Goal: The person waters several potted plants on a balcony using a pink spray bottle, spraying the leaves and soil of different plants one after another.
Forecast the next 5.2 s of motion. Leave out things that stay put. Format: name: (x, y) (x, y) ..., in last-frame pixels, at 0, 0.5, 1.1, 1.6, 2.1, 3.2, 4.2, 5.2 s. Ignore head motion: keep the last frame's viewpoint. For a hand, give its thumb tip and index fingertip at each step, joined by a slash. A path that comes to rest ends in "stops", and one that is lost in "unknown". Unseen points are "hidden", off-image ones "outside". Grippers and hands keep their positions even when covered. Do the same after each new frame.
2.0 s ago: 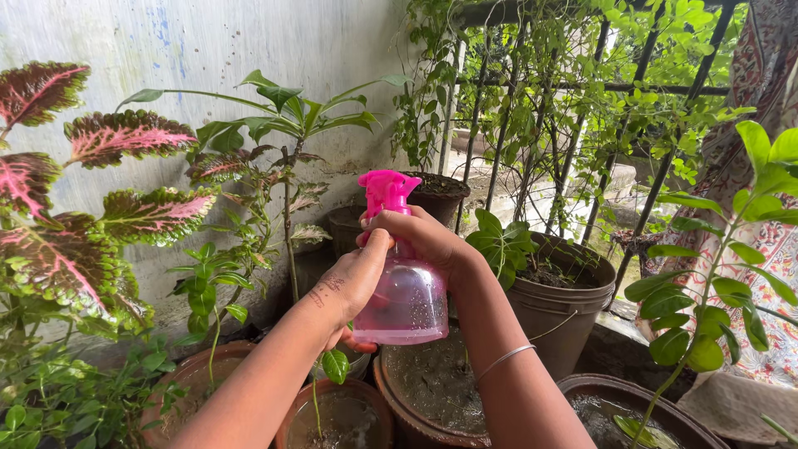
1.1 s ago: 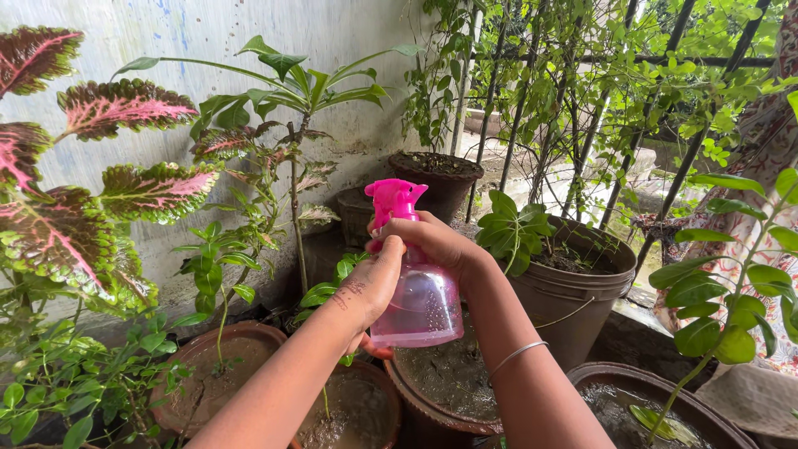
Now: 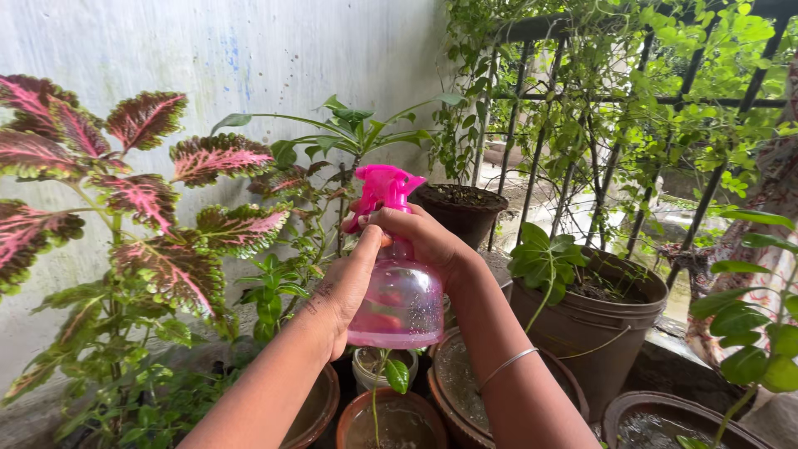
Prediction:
pink spray bottle: (394, 266) (373, 253) (367, 256) (369, 283) (384, 291) (418, 248) (462, 231) (480, 253)
left hand: (374, 225)/(395, 245) (356, 209)/(376, 229) (349, 214)/(365, 231) (351, 246)/(369, 262) (372, 256)/(388, 281) (398, 209)/(419, 228) (436, 195)/(460, 221) (480, 228)/(483, 252)
right hand: (376, 219)/(357, 215) (356, 206)/(339, 207) (352, 206)/(343, 201) (355, 236)/(350, 243) (370, 250)/(358, 258) (406, 191)/(392, 194) (454, 180)/(438, 173) (474, 203)/(454, 194)

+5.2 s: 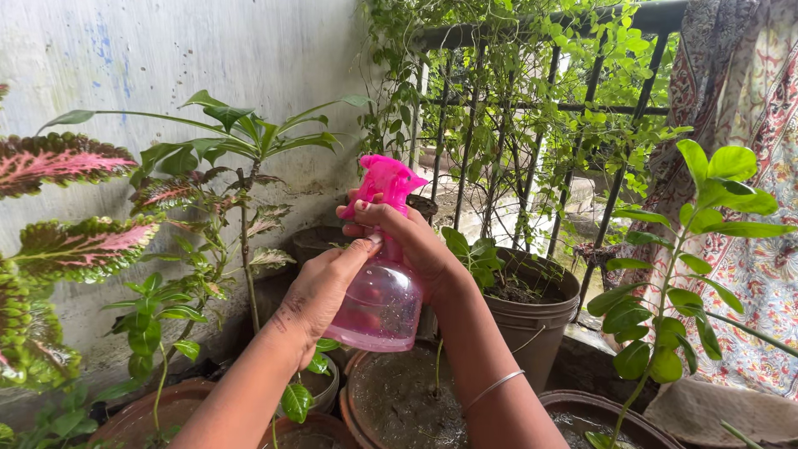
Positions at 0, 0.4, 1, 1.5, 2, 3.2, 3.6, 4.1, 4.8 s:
pink spray bottle: (378, 262) (377, 259) (296, 236) (244, 232) (199, 217) (224, 243) (239, 247) (279, 266) (304, 306)
left hand: (369, 236)/(383, 261) (370, 231)/(378, 264) (264, 198)/(304, 235) (201, 199)/(246, 229) (145, 172)/(207, 204) (181, 202)/(238, 232) (199, 208)/(249, 230) (249, 226)/(287, 263) (275, 274)/(297, 315)
right hand: (368, 209)/(353, 200) (363, 205)/(350, 199) (267, 170)/(277, 178) (213, 166)/(228, 180) (153, 143)/(176, 157) (189, 177)/(199, 189) (207, 182)/(208, 182) (254, 208)/(251, 216) (277, 259)/(262, 272)

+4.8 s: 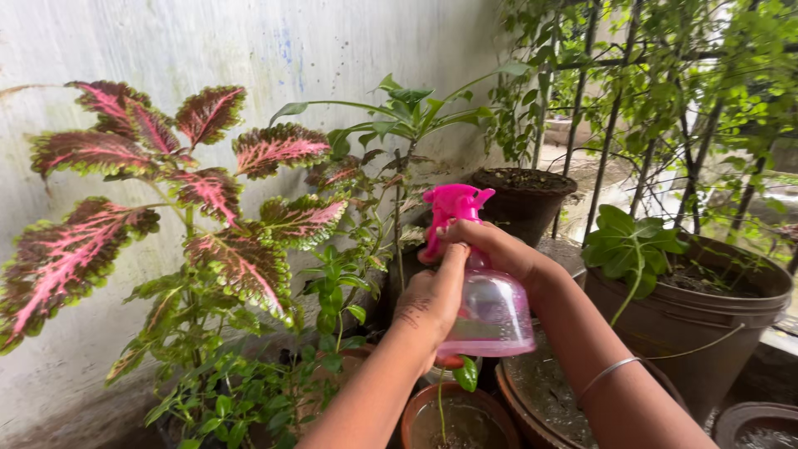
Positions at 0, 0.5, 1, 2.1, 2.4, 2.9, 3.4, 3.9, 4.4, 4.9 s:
pink spray bottle: (475, 278) (460, 299) (460, 305) (485, 291) (492, 284) (528, 267) (541, 301) (530, 312) (579, 346) (578, 349)
left hand: (457, 245)/(462, 286) (440, 253)/(428, 293) (432, 263)/(426, 305) (467, 247)/(454, 277) (476, 238)/(455, 274) (506, 234)/(533, 271) (517, 272)/(536, 297) (501, 278)/(522, 308) (541, 304)/(546, 338) (542, 308)/(545, 338)
right hand: (450, 232)/(432, 245) (430, 253)/(412, 266) (420, 264)/(405, 284) (452, 246)/(439, 259) (469, 240)/(450, 252) (503, 218)/(487, 229) (513, 257)/(507, 263) (497, 270)/(488, 272) (532, 302)/(527, 306) (537, 303)/(529, 309)

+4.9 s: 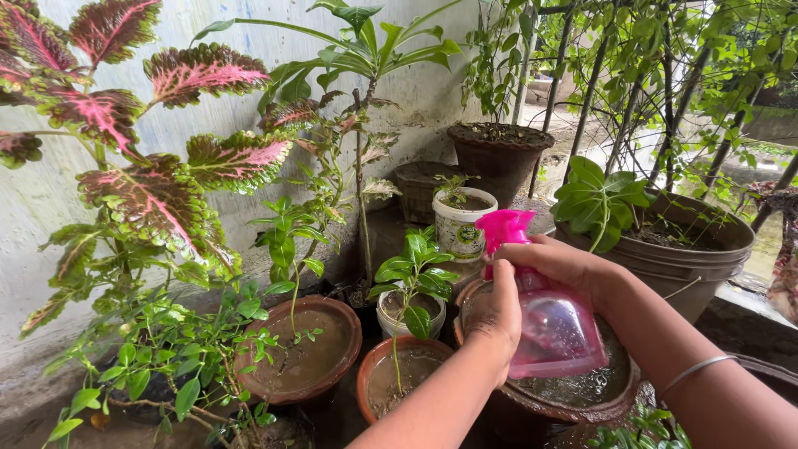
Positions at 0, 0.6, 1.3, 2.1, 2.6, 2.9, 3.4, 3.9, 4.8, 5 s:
pink spray bottle: (536, 301) (525, 288) (483, 238) (564, 224) (547, 226) (537, 232) (576, 237) (634, 237) (634, 259) (658, 262)
left hand: (502, 259)/(507, 292) (494, 242)/(509, 270) (455, 213)/(477, 234) (531, 188)/(559, 216) (523, 186)/(556, 220) (513, 192)/(546, 227) (549, 197)/(564, 225) (612, 191)/(639, 238) (610, 215)/(644, 256) (627, 218)/(652, 258)
right hand: (497, 254)/(490, 262) (490, 242)/(488, 246) (478, 180)/(485, 189) (560, 172)/(576, 175) (551, 174)/(564, 183) (544, 183)/(554, 197) (577, 185)/(574, 195) (631, 180)/(636, 192) (646, 202)/(668, 221) (659, 203)/(664, 221)

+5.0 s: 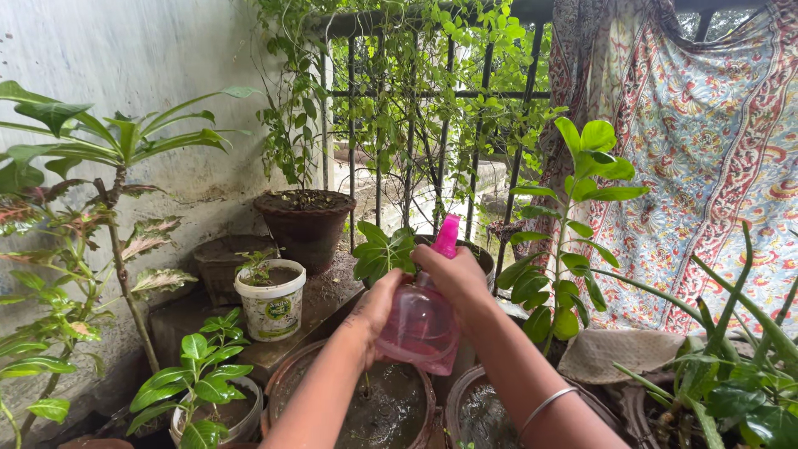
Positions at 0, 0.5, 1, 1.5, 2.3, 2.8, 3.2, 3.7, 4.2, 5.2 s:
pink spray bottle: (428, 299) (492, 291) (499, 294) (523, 304) (539, 315) (508, 311) (484, 304) (435, 251) (428, 217) (463, 237)
left hand: (398, 268)/(425, 296) (473, 264)/(482, 299) (483, 268)/(493, 298) (511, 280)/(506, 307) (534, 295)/(525, 328) (493, 286)/(499, 319) (469, 278)/(478, 313) (413, 230)/(420, 264) (394, 193)/(400, 214) (429, 218)/(432, 249)
right hand: (417, 252)/(427, 264) (470, 249)/(477, 259) (478, 252)/(481, 261) (499, 263)/(497, 267) (513, 278)/(506, 282) (482, 270)/(486, 276) (457, 264)/(463, 270) (409, 204)/(420, 199) (405, 162)/(419, 148) (442, 181)/(445, 167)

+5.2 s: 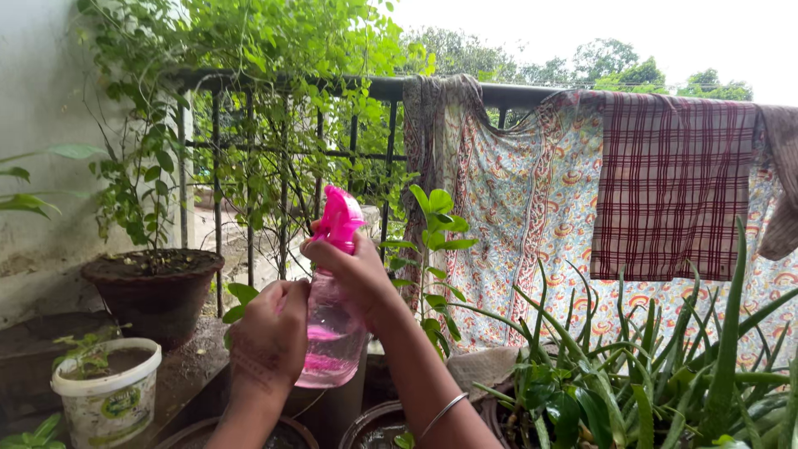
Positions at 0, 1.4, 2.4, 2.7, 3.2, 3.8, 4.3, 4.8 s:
pink spray bottle: (334, 296) (401, 286) (333, 269) (316, 261) (283, 272) (315, 299) (332, 314) (347, 318)
left hand: (300, 281)/(305, 309) (369, 266)/(377, 294) (305, 252)/(322, 269) (290, 237)/(298, 260) (259, 242)/(259, 269) (285, 270)/(304, 298) (300, 287)/(323, 305) (319, 289)/(342, 311)
right hand: (310, 245)/(314, 230) (387, 237)/(391, 223) (318, 216)/(322, 202) (301, 209)/(310, 176) (271, 216)/(277, 182) (297, 243)/(302, 234) (314, 263)/(317, 256) (331, 269)/(339, 270)

